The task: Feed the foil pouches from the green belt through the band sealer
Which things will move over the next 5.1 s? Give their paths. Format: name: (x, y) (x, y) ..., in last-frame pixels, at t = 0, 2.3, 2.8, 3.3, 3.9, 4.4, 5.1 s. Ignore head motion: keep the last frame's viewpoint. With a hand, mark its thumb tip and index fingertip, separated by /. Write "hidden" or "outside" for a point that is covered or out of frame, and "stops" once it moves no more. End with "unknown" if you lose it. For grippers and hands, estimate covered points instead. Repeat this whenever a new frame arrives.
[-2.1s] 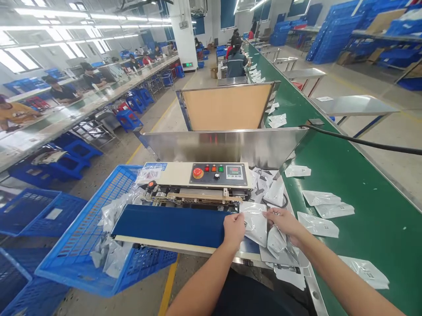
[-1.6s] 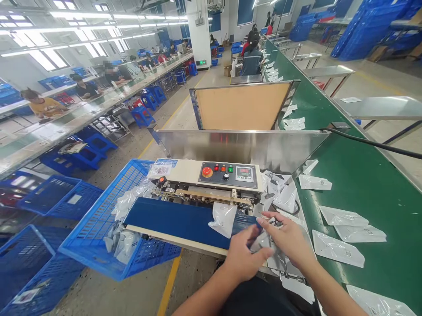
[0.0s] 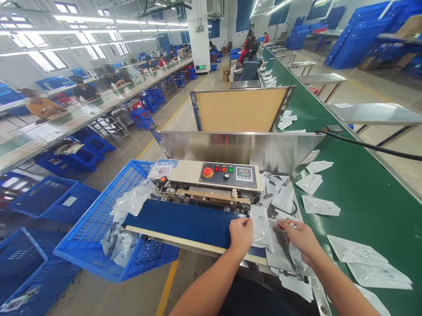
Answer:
silver foil pouch: (297, 255) (243, 213) (225, 210) (225, 210) (225, 210) hidden hidden
left hand: (254, 217)/(253, 232) (231, 206)/(231, 211) (248, 213)/(243, 209) (348, 285)/(324, 270) (294, 275)/(282, 266) (284, 267)/(282, 266) (249, 216)/(253, 226)
right hand: (275, 221)/(277, 229) (254, 214)/(253, 220) unknown

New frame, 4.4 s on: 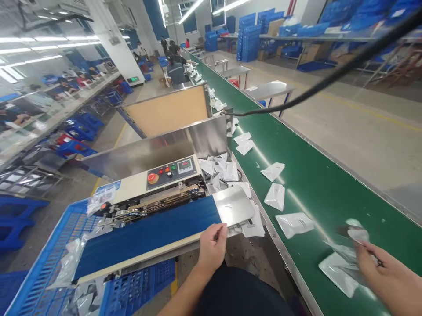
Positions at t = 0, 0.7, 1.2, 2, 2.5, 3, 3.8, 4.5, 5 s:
bunch of foil pouches: (353, 253) (279, 230) (237, 216) (223, 216) (234, 217) (233, 217) (231, 219) (227, 212) hidden
silver foil pouch: hidden hidden (216, 205) (187, 213) (156, 222) (156, 222) (156, 222) hidden hidden
silver foil pouch: hidden hidden hidden hidden (207, 204) (209, 202) (162, 220) stops
silver foil pouch: hidden hidden hidden hidden hidden hidden (211, 208) (195, 209) (163, 221)
left hand: (225, 226)/(229, 227) (202, 202)/(207, 209) (211, 197)/(214, 213) (187, 213)/(188, 211) (202, 199)/(213, 202) (203, 197)/(206, 211) (207, 203)/(211, 201) (186, 206)/(189, 207) (203, 204)/(209, 207)

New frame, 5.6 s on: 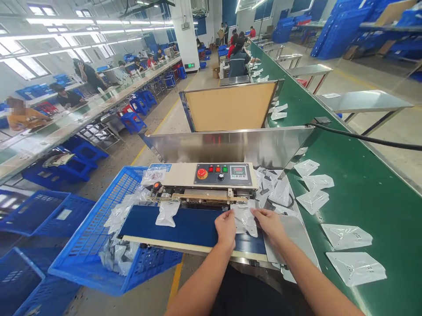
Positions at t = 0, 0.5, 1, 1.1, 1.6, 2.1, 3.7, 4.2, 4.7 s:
silver foil pouch: (245, 219) (226, 210) hidden hidden hidden hidden hidden hidden hidden
bunch of foil pouches: hidden hidden hidden hidden hidden outside (266, 245) (279, 261) (267, 240)
silver foil pouch: hidden hidden hidden hidden hidden hidden (230, 219) (196, 214) (196, 214)
silver foil pouch: hidden hidden hidden hidden hidden hidden hidden (263, 230) (241, 218)
left hand: (236, 206)/(236, 211) (245, 216)/(239, 206) (370, 266)/(345, 248) (380, 276)/(350, 255) (370, 279)/(344, 262) (313, 264)/(299, 256) (233, 223)/(230, 217) (256, 218)/(260, 231) (230, 209)/(233, 219)
right hand: (249, 208)/(252, 215) outside unknown

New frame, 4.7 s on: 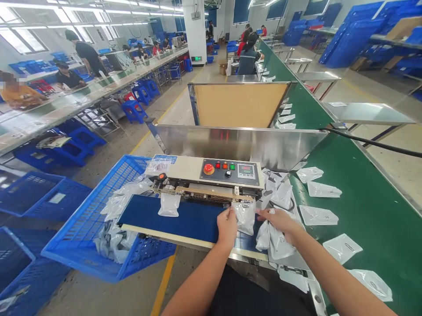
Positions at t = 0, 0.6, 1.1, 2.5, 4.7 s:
bunch of foil pouches: (274, 239) (294, 256) (290, 246) hidden hidden
silver foil pouch: (245, 216) (199, 210) (199, 210) hidden hidden
silver foil pouch: hidden (273, 231) (265, 222) (166, 205) hidden
left hand: (233, 206)/(234, 216) (269, 221)/(273, 218) (259, 208)/(258, 215) (250, 204)/(243, 210) (306, 275)/(299, 269)
right hand: (256, 210)/(262, 217) (276, 223)/(280, 225) (267, 216)/(280, 219) (258, 208)/(266, 213) outside

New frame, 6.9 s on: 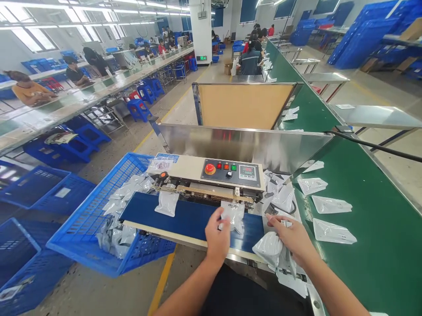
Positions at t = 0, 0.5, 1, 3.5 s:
bunch of foil pouches: hidden (293, 260) (287, 241) hidden
silver foil pouch: (232, 216) (198, 208) (198, 208) hidden
silver foil pouch: hidden (271, 234) (261, 221) hidden
left hand: (234, 216)/(228, 209) (267, 224)/(267, 225) (249, 211)/(251, 221) (403, 307)/(369, 286)

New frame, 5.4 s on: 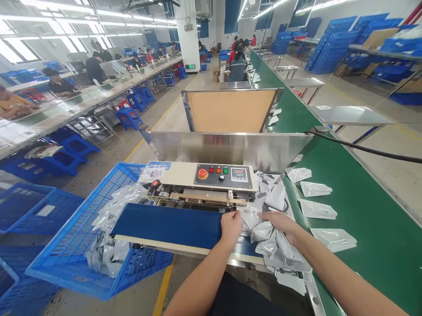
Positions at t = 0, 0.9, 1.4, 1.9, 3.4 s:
bunch of foil pouches: (277, 242) (288, 255) (278, 243) (291, 256) (274, 245)
silver foil pouch: (251, 218) (190, 214) (190, 214) (190, 214) hidden
silver foil pouch: hidden (263, 229) (232, 220) (196, 217) hidden
silver foil pouch: hidden hidden hidden (268, 231) (241, 221)
left hand: (242, 208)/(239, 223) (255, 219)/(253, 235) (234, 222)/(226, 213) (259, 221)/(268, 232) (231, 212)/(232, 216)
right hand: (258, 212)/(263, 219) (272, 222)/(274, 231) (257, 209)/(260, 217) (270, 223)/(273, 228) (252, 213)/(257, 219)

